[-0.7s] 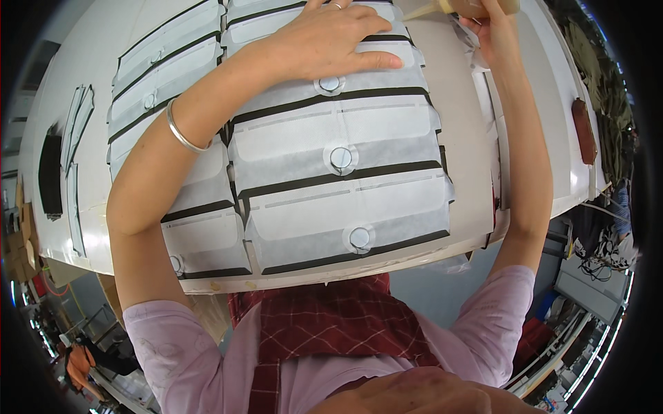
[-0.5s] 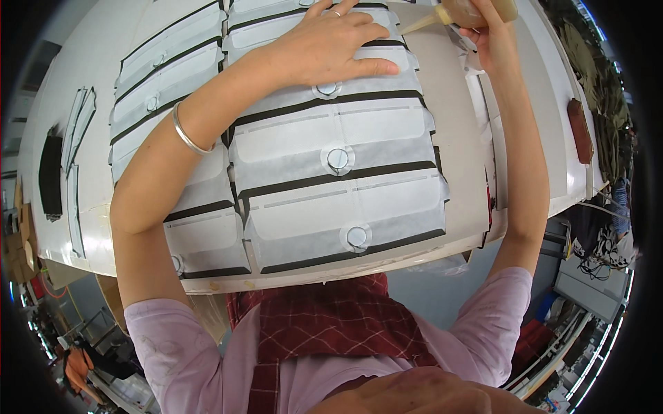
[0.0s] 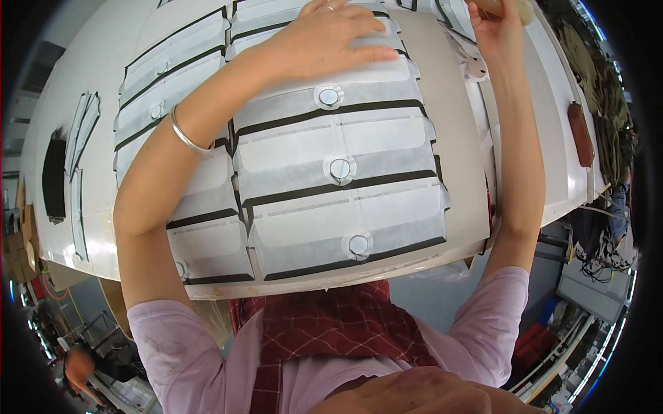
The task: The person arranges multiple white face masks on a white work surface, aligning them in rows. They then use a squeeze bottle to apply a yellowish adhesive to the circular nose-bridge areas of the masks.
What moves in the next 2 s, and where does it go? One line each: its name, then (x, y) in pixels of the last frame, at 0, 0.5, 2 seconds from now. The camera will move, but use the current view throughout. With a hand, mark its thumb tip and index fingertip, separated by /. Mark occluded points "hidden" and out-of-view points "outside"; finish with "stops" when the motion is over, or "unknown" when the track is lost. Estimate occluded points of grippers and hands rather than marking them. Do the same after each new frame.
squeeze bottle of yellowish glue: (503, 7) (453, 0) (539, 96)
left hand: (382, 57)/(372, 27) (381, 43)/(368, 17) (457, 269)/(491, 263)
right hand: outside outside (552, 101)/(559, 83)

